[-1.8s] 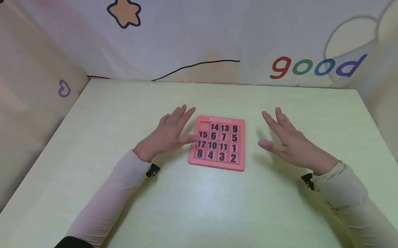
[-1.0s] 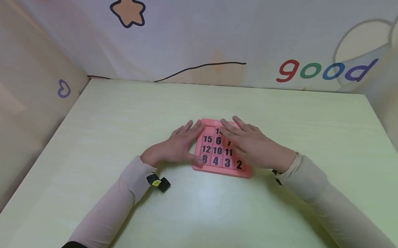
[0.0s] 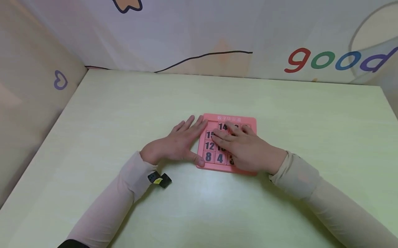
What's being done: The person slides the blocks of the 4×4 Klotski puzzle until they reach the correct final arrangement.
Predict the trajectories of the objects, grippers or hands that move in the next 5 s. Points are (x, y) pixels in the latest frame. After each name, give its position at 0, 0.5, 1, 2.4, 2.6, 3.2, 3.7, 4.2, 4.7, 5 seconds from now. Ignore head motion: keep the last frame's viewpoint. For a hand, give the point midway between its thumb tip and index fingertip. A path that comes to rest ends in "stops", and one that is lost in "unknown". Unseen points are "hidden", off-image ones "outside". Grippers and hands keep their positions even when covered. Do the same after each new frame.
pink number 15 tile: (211, 135) (212, 129) stops
pink number 12 tile: (210, 146) (210, 146) (210, 146) (213, 138) stops
pink number 8 tile: (208, 157) (208, 157) (208, 157) (208, 157) (211, 159) (210, 159) (210, 159) (211, 150) (210, 147) (210, 146)
right hand: (221, 143) (222, 137) (221, 138) (219, 150) (220, 160) (222, 168) (221, 168) (221, 161) (221, 157) (224, 160)

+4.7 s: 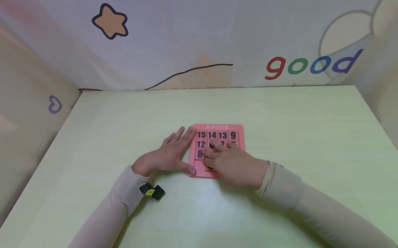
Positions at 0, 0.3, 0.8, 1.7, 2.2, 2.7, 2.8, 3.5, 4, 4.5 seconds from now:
pink number 4 tile: (210, 167) (210, 166) (211, 166) (199, 165) stops
pink number 3 tile: hidden hidden hidden hidden (222, 165) (215, 165) (210, 164) stops
pink number 2 tile: hidden hidden hidden hidden (233, 166) (234, 166) (234, 166) (234, 166) (228, 165) (222, 164)
right hand: (211, 163) (213, 166) (219, 172) (212, 172) (232, 176) (225, 175) (222, 175) (242, 175) (238, 175) (230, 171)

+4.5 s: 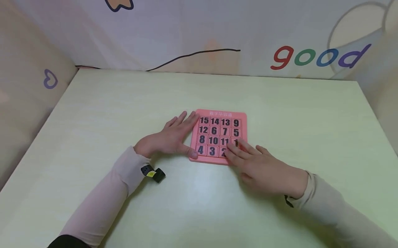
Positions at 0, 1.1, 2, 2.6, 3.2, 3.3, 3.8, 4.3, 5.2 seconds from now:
pink number 15 tile: (205, 121) (205, 121) (205, 121) (205, 121) (205, 121) (205, 121) (205, 121) (212, 122) (215, 122)
pink number 12 tile: (203, 130) (203, 130) (203, 130) (203, 130) (203, 130) (203, 130) (203, 130) (203, 130) (205, 121)
pink number 5 tile: (236, 133) (235, 134) (236, 144) stops
pink number 9 tile: (236, 123) (236, 123) (237, 133) hidden hidden hidden hidden hidden hidden
pink number 14 tile: (215, 121) (215, 121) (215, 121) (215, 121) (215, 122) (216, 122) (225, 123) hidden hidden
right hand: (232, 160) (235, 146) (236, 141) (231, 130) (224, 128) (219, 129) (230, 130) (217, 129) (212, 130)

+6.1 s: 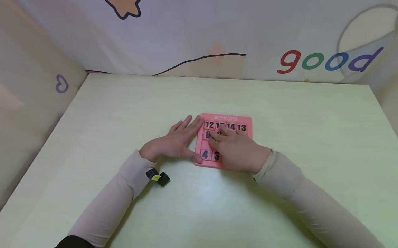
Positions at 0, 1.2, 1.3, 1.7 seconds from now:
pink number 4 tile: (205, 154) (207, 144) stops
right hand: (215, 147) (212, 155) (215, 156) (225, 165)

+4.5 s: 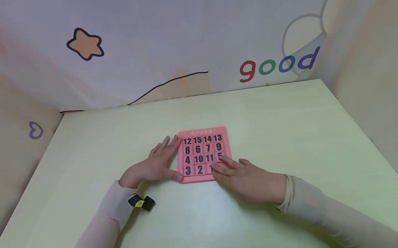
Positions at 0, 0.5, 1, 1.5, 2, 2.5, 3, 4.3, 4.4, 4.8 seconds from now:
pink sliding puzzle board: (204, 154) (203, 149) stops
pink number 1 tile: (212, 169) (211, 163) (210, 159) stops
pink number 5 tile: (220, 156) (220, 156) (220, 156) (215, 150) (219, 159) stops
pink number 9 tile: (219, 147) (219, 147) (219, 147) (219, 147) (219, 147) (213, 141) (213, 151) (218, 150) stops
pink number 14 tile: (208, 139) (208, 139) (208, 139) (208, 139) (208, 139) (208, 139) (208, 139) (204, 134) (205, 134) (214, 133)
right hand: (222, 175) (220, 171) (220, 168) (226, 154) (227, 166) (220, 148) (219, 155) (211, 140) (212, 140) (220, 137)

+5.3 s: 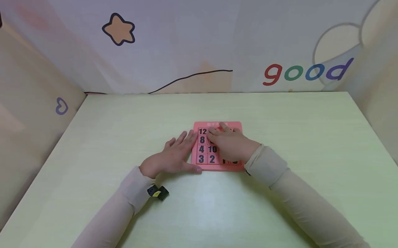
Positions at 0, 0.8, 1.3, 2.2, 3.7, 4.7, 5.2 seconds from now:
pink number 15 tile: (213, 132) hidden hidden (222, 131) stops
pink number 12 tile: (203, 131) (203, 132) (213, 131) stops
pink number 4 tile: (201, 149) (201, 149) (201, 149) (201, 149) (202, 140) stops
right hand: (214, 139) (210, 138) (219, 140) (203, 149) (204, 154) (207, 165) unknown

